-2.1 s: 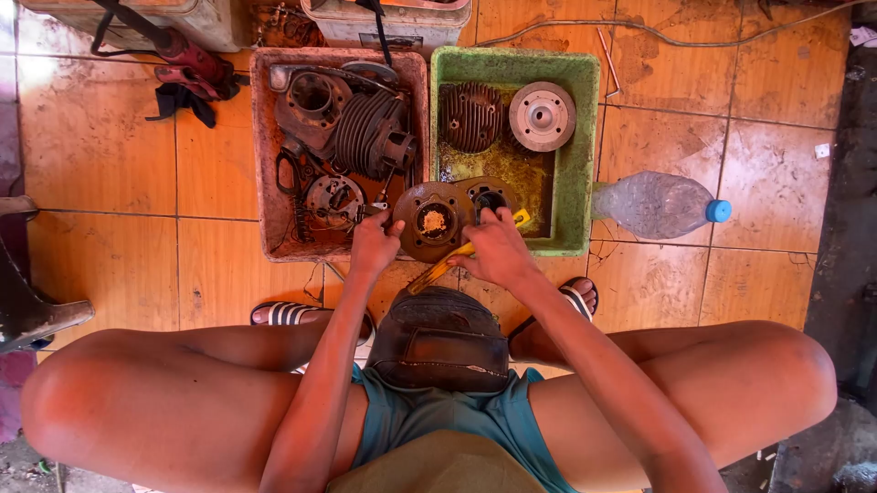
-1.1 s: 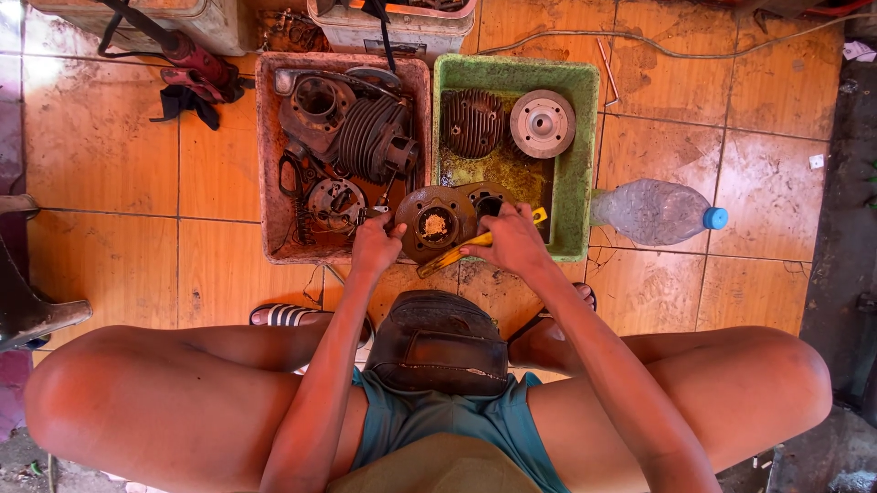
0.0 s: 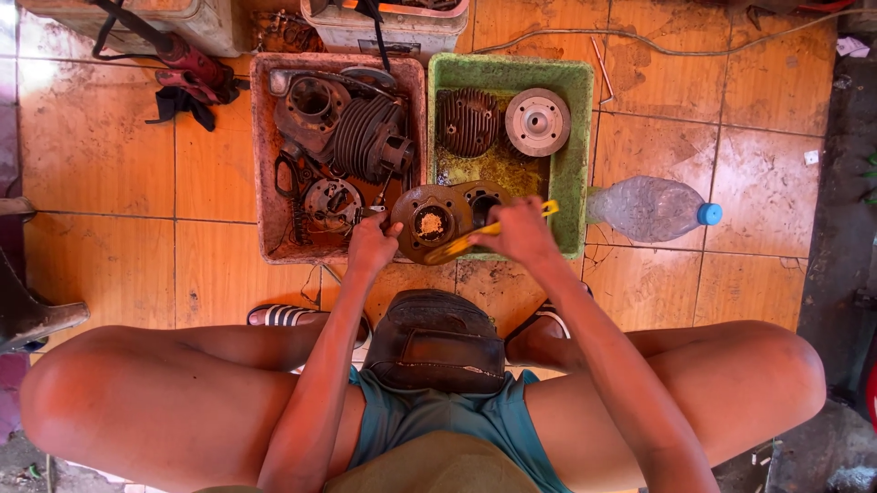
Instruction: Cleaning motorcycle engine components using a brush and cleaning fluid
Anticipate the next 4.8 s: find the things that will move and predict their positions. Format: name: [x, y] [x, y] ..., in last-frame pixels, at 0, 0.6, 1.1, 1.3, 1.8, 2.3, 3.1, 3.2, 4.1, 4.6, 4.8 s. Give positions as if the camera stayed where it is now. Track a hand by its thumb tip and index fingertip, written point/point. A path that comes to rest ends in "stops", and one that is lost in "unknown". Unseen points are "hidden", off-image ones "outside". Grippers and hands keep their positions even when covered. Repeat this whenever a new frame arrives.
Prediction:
yellow-handled wire brush: [491, 231] [494, 232] [485, 241] [477, 246] [488, 239] [495, 234] [473, 254] [497, 237] [477, 250] [491, 236] [482, 246]
right hand: [471, 248]/[490, 236] [480, 245]/[498, 234] [465, 252]/[484, 241] [458, 258]/[477, 245] [472, 255]/[494, 242] [476, 251]/[498, 238] [454, 268]/[476, 250] [477, 255]/[504, 237] [459, 266]/[481, 250] [474, 252]/[495, 238] [460, 259]/[485, 246]

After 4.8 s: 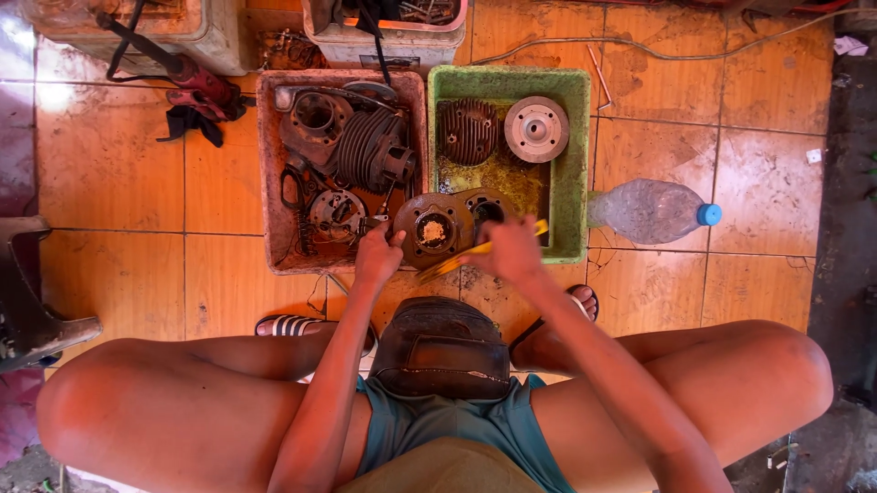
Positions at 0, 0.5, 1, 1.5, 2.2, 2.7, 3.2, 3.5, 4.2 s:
yellow-handled wire brush: [482, 251] [476, 257] [464, 265] [478, 253] [474, 264] [469, 269] [475, 268] [469, 268] [460, 253]
left hand: [409, 230]/[391, 228] [409, 232]/[391, 227] [407, 231]/[390, 226] [408, 232]/[391, 227] [407, 233]/[389, 227] [407, 231]/[389, 226] [404, 226]/[387, 224] [405, 229]/[388, 226] [380, 206]/[376, 215]
right hand: [461, 264]/[486, 251] [456, 270]/[477, 256] [444, 277]/[467, 262] [457, 267]/[478, 256] [462, 271]/[476, 266] [446, 269]/[464, 264] [457, 270]/[476, 268] [446, 265]/[464, 262] [440, 253]/[456, 247]

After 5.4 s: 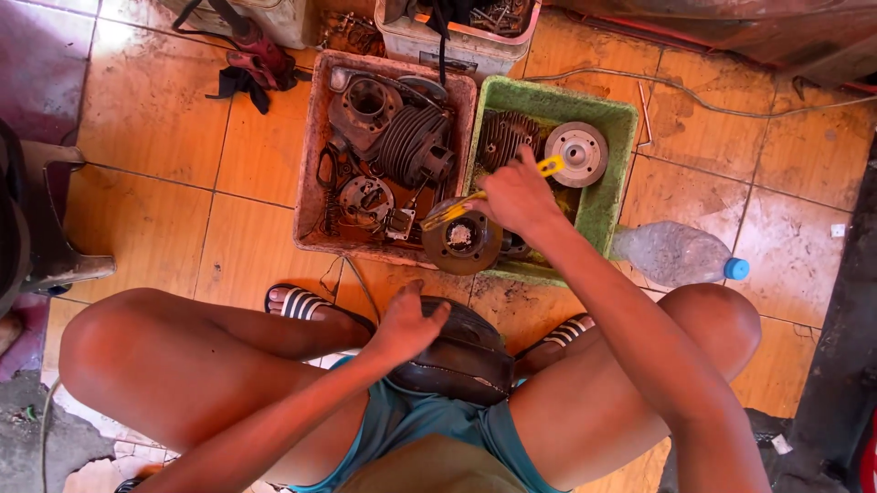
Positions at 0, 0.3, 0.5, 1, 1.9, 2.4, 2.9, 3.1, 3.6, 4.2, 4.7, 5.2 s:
yellow-handled wire brush: [491, 193] [478, 196] [472, 210] [476, 187] [456, 214] [447, 221] [464, 195] [442, 230] [460, 201] [446, 232] [472, 191] [477, 193]
left hand: [449, 305]/[421, 285] [449, 259]/[422, 251] [439, 271]/[422, 255] [412, 254]/[414, 243] [414, 242]/[412, 240] [410, 247]/[409, 234] [409, 244]/[410, 228] [408, 247]/[411, 230] [409, 243]/[415, 229] [414, 243]/[413, 228] [414, 229]/[413, 226] [421, 221]/[411, 225]
right hand: [474, 206]/[485, 192] [453, 217]/[470, 198] [453, 228]/[464, 213] [459, 212]/[468, 199] [442, 237]/[451, 218] [434, 245]/[445, 231] [447, 224]/[456, 209] [434, 251]/[442, 241] [442, 232]/[455, 218] [435, 258]/[451, 241] [453, 215]/[466, 204] [453, 217]/[462, 202]

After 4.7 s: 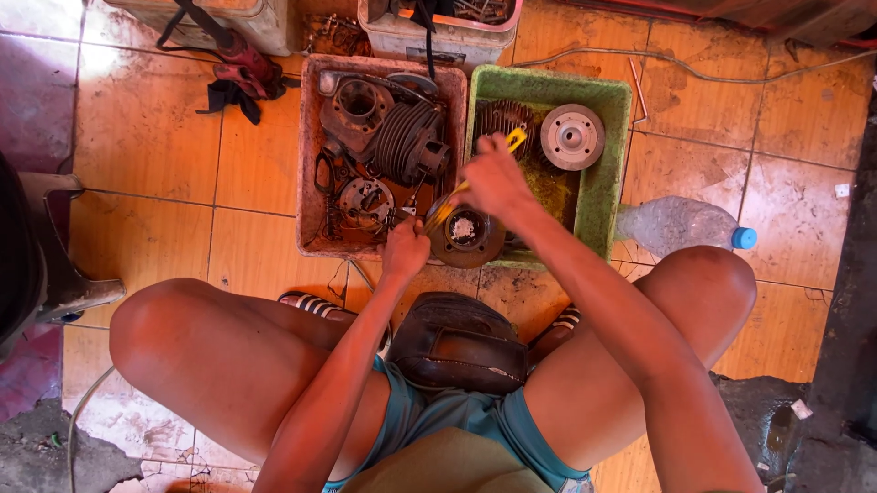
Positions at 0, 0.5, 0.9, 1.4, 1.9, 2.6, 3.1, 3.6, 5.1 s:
yellow-handled wire brush: [474, 179] [480, 181] [484, 181] [468, 196] [487, 179] [479, 199] [509, 185] [511, 182] [518, 175]
left hand: [419, 223]/[417, 220] [426, 214]/[415, 219] [429, 214]/[416, 220] [423, 212]/[411, 219] [423, 208]/[415, 217] [434, 235]/[421, 241] [434, 243]/[427, 254] stops
right hand: [457, 205]/[469, 193] [458, 207]/[466, 192] [459, 207]/[466, 192] [447, 224]/[460, 213] [463, 198]/[475, 187] [461, 209]/[475, 203] [482, 200]/[497, 187] [486, 193]/[498, 186] [494, 185]/[513, 177]

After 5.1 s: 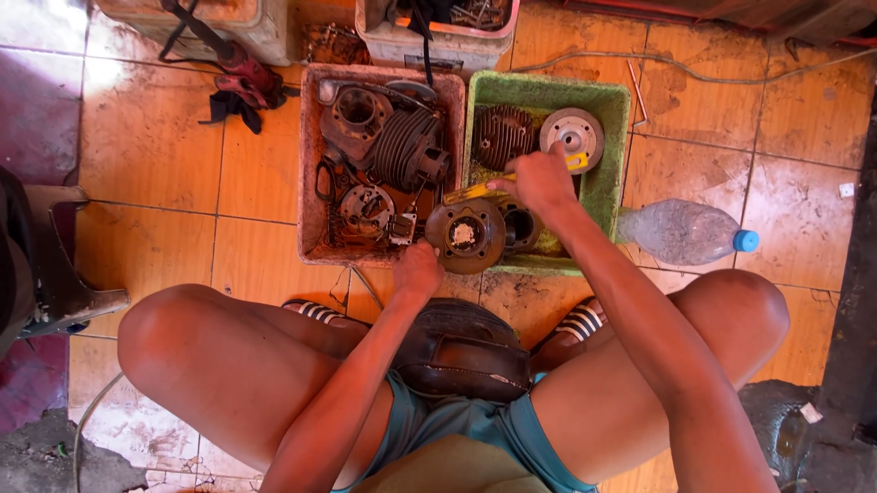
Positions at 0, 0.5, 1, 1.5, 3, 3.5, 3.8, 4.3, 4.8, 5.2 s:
yellow-handled wire brush: [515, 179] [490, 201] [492, 201] [517, 188] [499, 199] [522, 192] [508, 198] [528, 192] stops
right hand: [491, 189]/[510, 181] [469, 212]/[482, 202] [470, 210]/[487, 203] [497, 199]/[514, 194] [481, 207]/[500, 210] [502, 199]/[523, 202] [486, 206]/[507, 206] [505, 198]/[529, 201] [508, 203]/[530, 210] [508, 205]/[530, 214]

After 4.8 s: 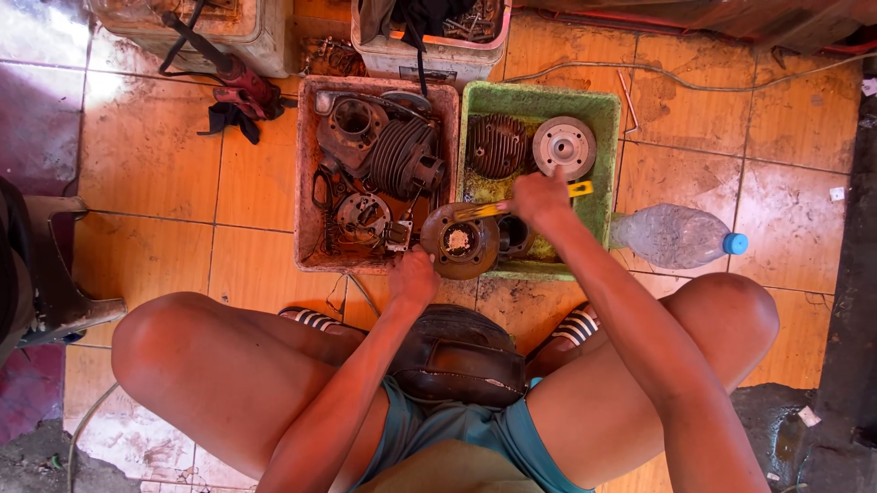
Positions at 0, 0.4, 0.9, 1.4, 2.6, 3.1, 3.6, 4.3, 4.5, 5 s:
yellow-handled wire brush: [522, 201] [520, 203] [503, 212] [522, 198] [498, 193] [479, 213] [492, 203] [487, 209] [506, 193] [490, 210]
right hand: [502, 211]/[524, 218] [502, 213]/[523, 222] [484, 223]/[508, 226] [503, 206]/[526, 211] [475, 204]/[490, 196] [458, 224]/[471, 215] [472, 214]/[483, 205] [469, 222]/[479, 212] [483, 201]/[500, 195] [470, 220]/[480, 213]

